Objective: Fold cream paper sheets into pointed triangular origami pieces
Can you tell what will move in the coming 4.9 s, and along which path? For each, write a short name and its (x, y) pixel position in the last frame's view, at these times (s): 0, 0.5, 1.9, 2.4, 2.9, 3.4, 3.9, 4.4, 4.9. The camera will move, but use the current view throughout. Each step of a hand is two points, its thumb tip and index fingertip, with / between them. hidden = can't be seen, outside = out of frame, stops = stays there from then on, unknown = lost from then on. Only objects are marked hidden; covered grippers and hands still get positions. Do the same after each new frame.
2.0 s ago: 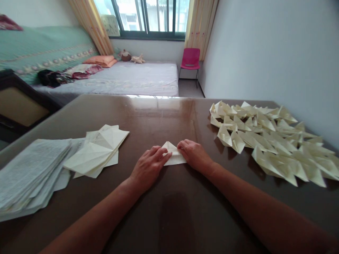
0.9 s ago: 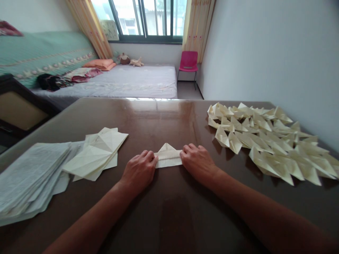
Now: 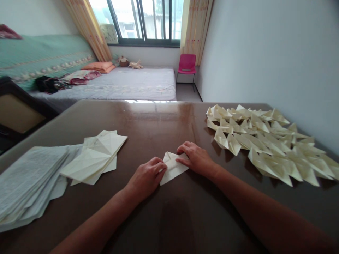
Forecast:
folded cream paper sheet: (172, 167) (177, 182) (171, 156) (172, 155) (172, 154) (173, 153) (169, 156) stops
left hand: (165, 168)/(168, 169) (172, 182)/(171, 165) (164, 164)/(163, 167) (162, 157)/(160, 158) (171, 169)/(181, 162) (169, 166)/(176, 161) (168, 165)/(170, 161) (167, 167)/(170, 163) (168, 164)/(170, 160)
right hand: (178, 158)/(179, 154) (177, 161)/(176, 156) (181, 161)/(179, 163) (183, 155)/(185, 155) (182, 156)/(183, 155) (186, 156)/(190, 154) (182, 158)/(182, 154) (182, 159)/(180, 156) (179, 159)/(177, 161)

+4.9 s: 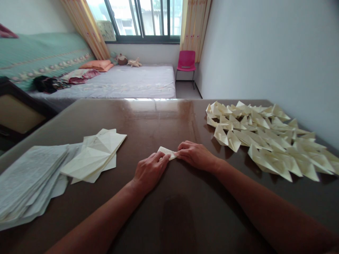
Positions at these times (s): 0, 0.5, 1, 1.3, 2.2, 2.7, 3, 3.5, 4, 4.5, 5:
folded cream paper sheet: (166, 154) (168, 155) (164, 156) (163, 158) (166, 154) (174, 158) (173, 160) (173, 160) (169, 161) stops
left hand: (167, 161)/(169, 157) (167, 158)/(170, 148) (167, 159)/(166, 145) (168, 161)/(166, 150) (172, 166)/(176, 160) (166, 167)/(174, 169) (167, 164)/(168, 167) (164, 162)/(169, 164) (162, 163)/(168, 167) (163, 162)/(167, 167) (161, 161)/(165, 167)
right hand: (179, 156)/(177, 158) (177, 152)/(178, 153) (176, 155)/(178, 153) (175, 156)/(177, 153) (177, 157)/(182, 167) (185, 143)/(183, 144) (184, 143)/(181, 142) (184, 149)/(182, 148) (180, 153)/(174, 153) (180, 153)/(174, 150) (183, 148)/(177, 145)

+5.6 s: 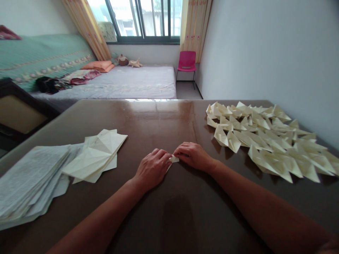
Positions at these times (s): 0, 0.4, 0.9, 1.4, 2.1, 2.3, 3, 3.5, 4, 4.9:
folded cream paper sheet: (170, 161) (169, 162) (169, 160) (169, 163) (168, 163) (169, 160) (169, 159) (167, 157) (162, 159) (170, 147)
left hand: (169, 162)/(171, 160) (168, 157)/(169, 157) (166, 156)/(168, 153) (168, 159)/(170, 157) (172, 170)/(172, 160) (168, 169)/(172, 161) (165, 165)/(171, 159) (164, 158)/(166, 158) (165, 155)/(163, 164) (160, 150)/(162, 150)
right hand: (176, 156)/(175, 158) (179, 165)/(182, 158) (180, 155)/(176, 150) (177, 155)/(176, 157) (180, 159)/(176, 161) (178, 157)/(175, 159) (177, 156)/(173, 157) (178, 154)/(172, 154) (176, 155)/(174, 155) (182, 148)/(183, 152)

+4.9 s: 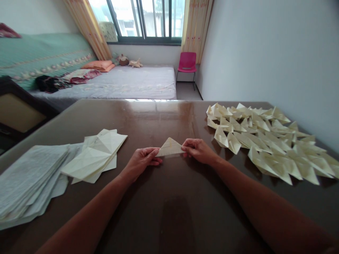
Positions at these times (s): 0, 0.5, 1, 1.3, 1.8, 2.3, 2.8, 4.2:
folded cream paper sheet: (170, 148) (170, 150) (169, 151) (170, 156) (169, 158) (173, 165) stops
left hand: (161, 151)/(163, 151) (162, 154)/(160, 157) (163, 154)/(158, 160) (168, 158)/(164, 160) (171, 161)/(170, 158) (169, 162)/(168, 160) (167, 166)/(169, 161) (166, 172)/(171, 168)
right hand: (182, 149)/(183, 153) (181, 151)/(184, 156) (175, 159)/(175, 145) (170, 170)/(165, 148) (170, 166)/(167, 150) (176, 161)/(170, 153) (177, 159)/(175, 153) (185, 164)/(177, 164)

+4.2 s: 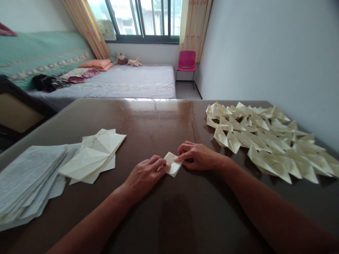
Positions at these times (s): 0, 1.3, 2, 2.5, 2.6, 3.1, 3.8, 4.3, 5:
folded cream paper sheet: (172, 164) (172, 164) (172, 164) (172, 165) (171, 164) (170, 164) (171, 165) (168, 156) (170, 159)
left hand: (166, 172)/(170, 168) (166, 172)/(169, 168) (164, 165)/(163, 168) (164, 161)/(166, 157) (164, 164)/(168, 159) (158, 172)/(163, 166) (162, 167)/(161, 167) (163, 159)/(161, 159) (166, 167)/(168, 166)
right hand: (185, 164)/(176, 164) (179, 176)/(173, 166) (177, 160)/(177, 162) (175, 155)/(177, 155) (174, 155)/(176, 155) (182, 166)/(178, 163) (173, 162)/(176, 159) (171, 157)/(175, 146) (177, 161)/(177, 161)

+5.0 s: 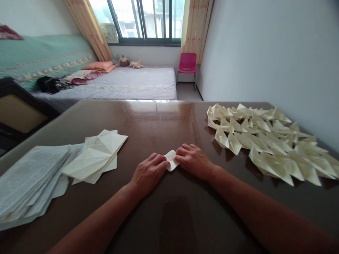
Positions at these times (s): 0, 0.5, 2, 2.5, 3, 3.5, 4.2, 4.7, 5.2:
left hand: (167, 168)/(169, 167) (166, 161)/(168, 161) (164, 169)/(164, 162) (164, 164)/(161, 166) (163, 159)/(164, 157) (165, 161)/(167, 156) (166, 159)/(166, 149) (166, 160)/(165, 155) (167, 160)/(165, 158)
right hand: (178, 162)/(178, 162) (177, 158)/(178, 161) (186, 167)/(182, 165) (179, 159)/(178, 154) (172, 159)/(170, 153) (169, 169)/(165, 152) (171, 163)/(166, 151) (166, 167)/(164, 157) (167, 165)/(163, 160)

